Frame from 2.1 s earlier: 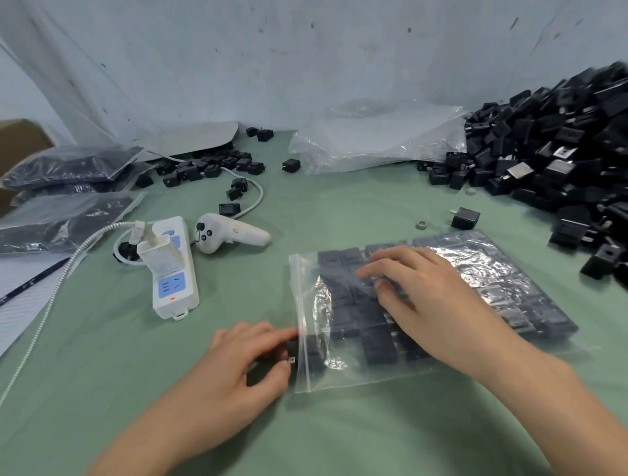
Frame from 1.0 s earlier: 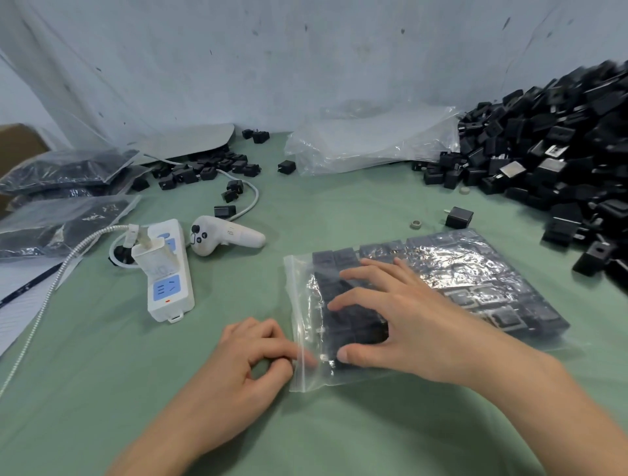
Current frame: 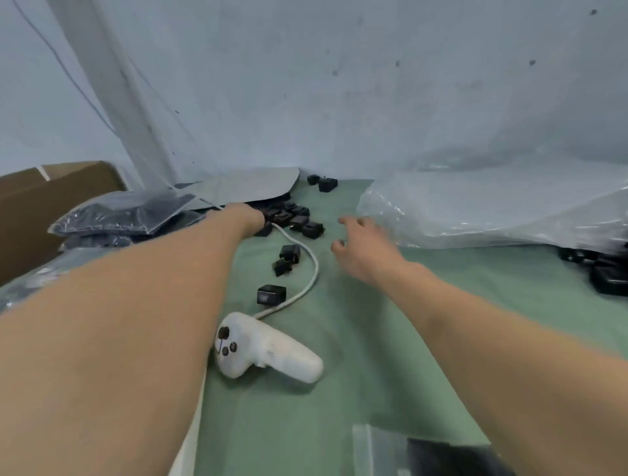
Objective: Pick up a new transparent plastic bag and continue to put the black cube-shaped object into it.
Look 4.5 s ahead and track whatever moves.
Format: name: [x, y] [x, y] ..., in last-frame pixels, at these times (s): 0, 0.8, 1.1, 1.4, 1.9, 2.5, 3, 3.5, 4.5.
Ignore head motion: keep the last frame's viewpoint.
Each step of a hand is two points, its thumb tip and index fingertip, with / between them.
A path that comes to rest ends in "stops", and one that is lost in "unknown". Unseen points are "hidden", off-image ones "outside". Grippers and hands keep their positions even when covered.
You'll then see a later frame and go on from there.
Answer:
handful of black chargers: hidden [256, 245] [271, 261] [276, 244] [339, 214] [394, 373] hidden outside outside
black cube charger: [329, 241] [302, 224] [325, 238] [349, 235] [432, 309] [542, 305] outside hidden hidden
left hand: [252, 213]/[234, 216] [291, 236]/[281, 232] [298, 245]/[285, 247] [298, 232]/[292, 239] [332, 175]/[386, 180] [450, 291]/[445, 303] unknown
right hand: [339, 238]/[341, 216] [291, 229]/[293, 211] [313, 244]/[320, 228] [333, 238]/[343, 232] [417, 317]/[424, 297] [573, 277]/[492, 304] unknown

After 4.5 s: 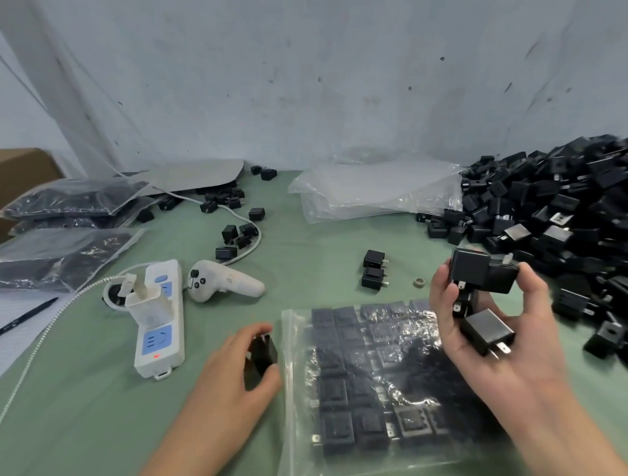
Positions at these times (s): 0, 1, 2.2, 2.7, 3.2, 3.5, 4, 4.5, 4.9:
clear zip bag of black chargers: [407, 385] [395, 385] [412, 394] [412, 394] [408, 389] [408, 388] [405, 386] [419, 391] [414, 387]
handful of black chargers: [481, 297] [475, 297] [385, 334] [429, 313] [430, 315] [432, 312] [416, 325] [366, 344] [430, 355]
black cube charger: [262, 353] [309, 357] hidden hidden hidden hidden hidden hidden hidden
black cube charger: hidden hidden [344, 318] [251, 353] [307, 359] hidden hidden hidden hidden
black cube charger: hidden hidden hidden hidden hidden hidden hidden [336, 341] [256, 341]
left hand: [279, 369]/[279, 334] [304, 379]/[311, 342] [365, 326]/[358, 299] [264, 362]/[262, 342] [318, 376]/[316, 324] [282, 352]/[288, 326] [331, 367]/[332, 336] [328, 341]/[338, 331] [256, 335]/[258, 332]
right hand: [518, 254]/[461, 257] [509, 254]/[457, 259] [378, 280]/[343, 298] [422, 258]/[390, 273] [422, 264]/[394, 277] [425, 263]/[395, 275] [400, 276]/[371, 288] [320, 370]/[316, 317] [389, 385]/[383, 325]

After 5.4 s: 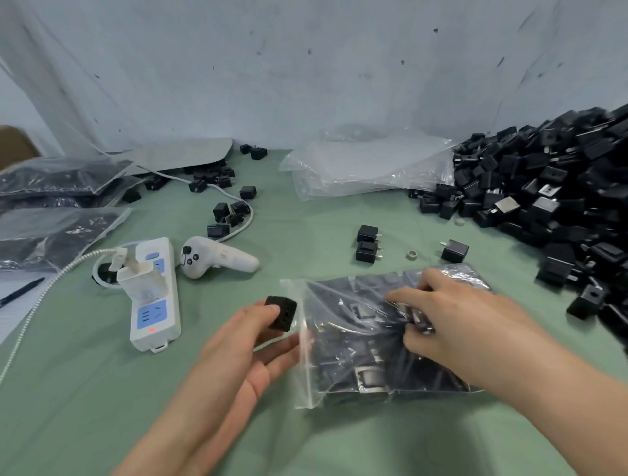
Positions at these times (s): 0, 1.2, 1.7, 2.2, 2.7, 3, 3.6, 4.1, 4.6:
black cube charger: hidden hidden hidden hidden hidden hidden [404, 293] [382, 264] [390, 266]
left hand: [281, 313]/[289, 314] [274, 312]/[282, 293] [309, 311]/[311, 290] [305, 327]/[315, 302] [306, 335]/[318, 304] [303, 338]/[316, 307] [298, 339]/[317, 302] [281, 316]/[290, 300] [300, 318]/[306, 301]
right hand: [400, 320]/[383, 287] [396, 327]/[383, 293] [391, 327]/[374, 294] [389, 332]/[384, 296] [403, 303]/[402, 279] [390, 324]/[408, 309] [379, 299]/[389, 294] [374, 280]/[373, 228] [386, 278]/[380, 243]

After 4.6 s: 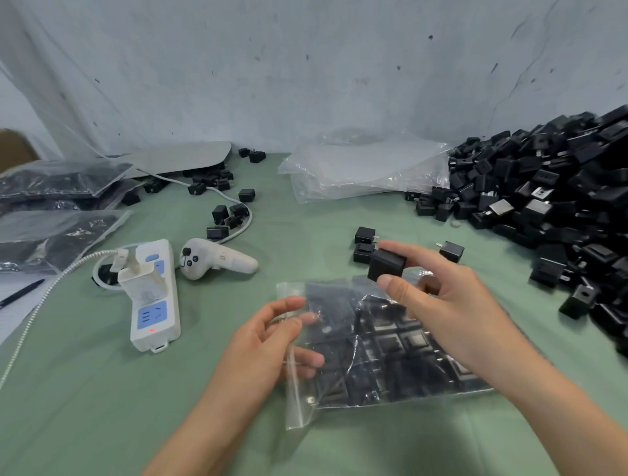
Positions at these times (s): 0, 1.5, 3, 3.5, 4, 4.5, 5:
black cube charger: [387, 266] [302, 330] hidden hidden hidden hidden hidden
black cube charger: hidden hidden hidden [464, 277] [370, 325] [263, 319] [302, 315]
left hand: [299, 318]/[304, 301] [308, 347]/[303, 317] [298, 338]/[309, 287] [303, 294]/[307, 289] [357, 308]/[369, 298] [263, 327]/[259, 307] [292, 304]/[296, 305]
right hand: [383, 277]/[377, 244] [365, 316]/[358, 285] [416, 270]/[394, 262] [469, 254]/[446, 219] [368, 316]/[333, 263] [412, 273]/[390, 259] [369, 302]/[356, 283]

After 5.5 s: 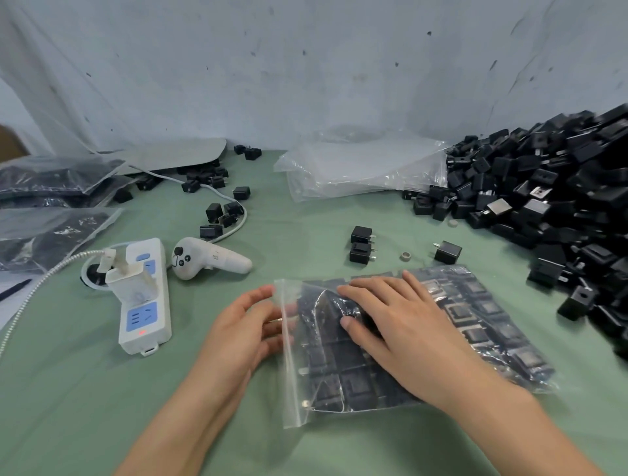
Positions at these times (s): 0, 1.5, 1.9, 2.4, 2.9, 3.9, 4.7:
clear zip bag of black chargers: [407, 342] [394, 346] stops
pair of black cube chargers: [360, 244] [360, 244] [360, 244] [394, 251] [426, 258] [398, 214] hidden
black cube charger: [447, 252] [447, 252] [452, 250] [456, 247] [450, 244] [464, 162] hidden
black cube charger: hidden [551, 272] [551, 272] [552, 274] [553, 276] [546, 217] hidden
left hand: [277, 305]/[285, 290] [244, 291]/[246, 273] [373, 225]/[348, 202] [471, 254]/[418, 233] [443, 248]/[431, 241] [393, 177]/[389, 164] [499, 328]/[498, 258]
right hand: [348, 318]/[338, 290] [386, 273]/[379, 249] [431, 255]/[420, 243] [539, 266]/[528, 245] [560, 288]/[552, 252] [558, 218]/[525, 219] [451, 253]/[414, 260]

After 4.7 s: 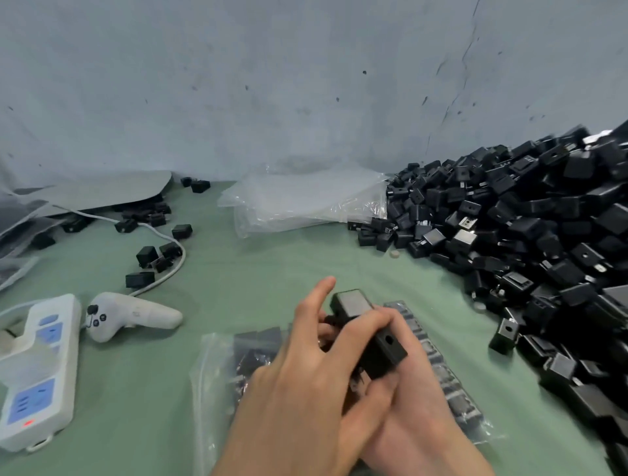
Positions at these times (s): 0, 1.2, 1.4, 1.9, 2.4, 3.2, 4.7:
handful of black chargers: [366, 334] [384, 320] [376, 321] [377, 319] [372, 320] [364, 325] [482, 334]
black cube charger: hidden [176, 416] [185, 415] [217, 410] hidden hidden hidden
left hand: [408, 397]/[404, 317] [165, 429]/[165, 405] [183, 440]/[188, 409] [202, 438]/[206, 389] [189, 418]/[195, 392] [203, 420]/[223, 375] [228, 383]/[231, 360]
right hand: [369, 306]/[330, 318] [399, 273]/[385, 287] [387, 273]/[374, 288] [388, 270]/[374, 286] [382, 270]/[368, 287] [380, 274]/[357, 292] [475, 335]/[484, 329]

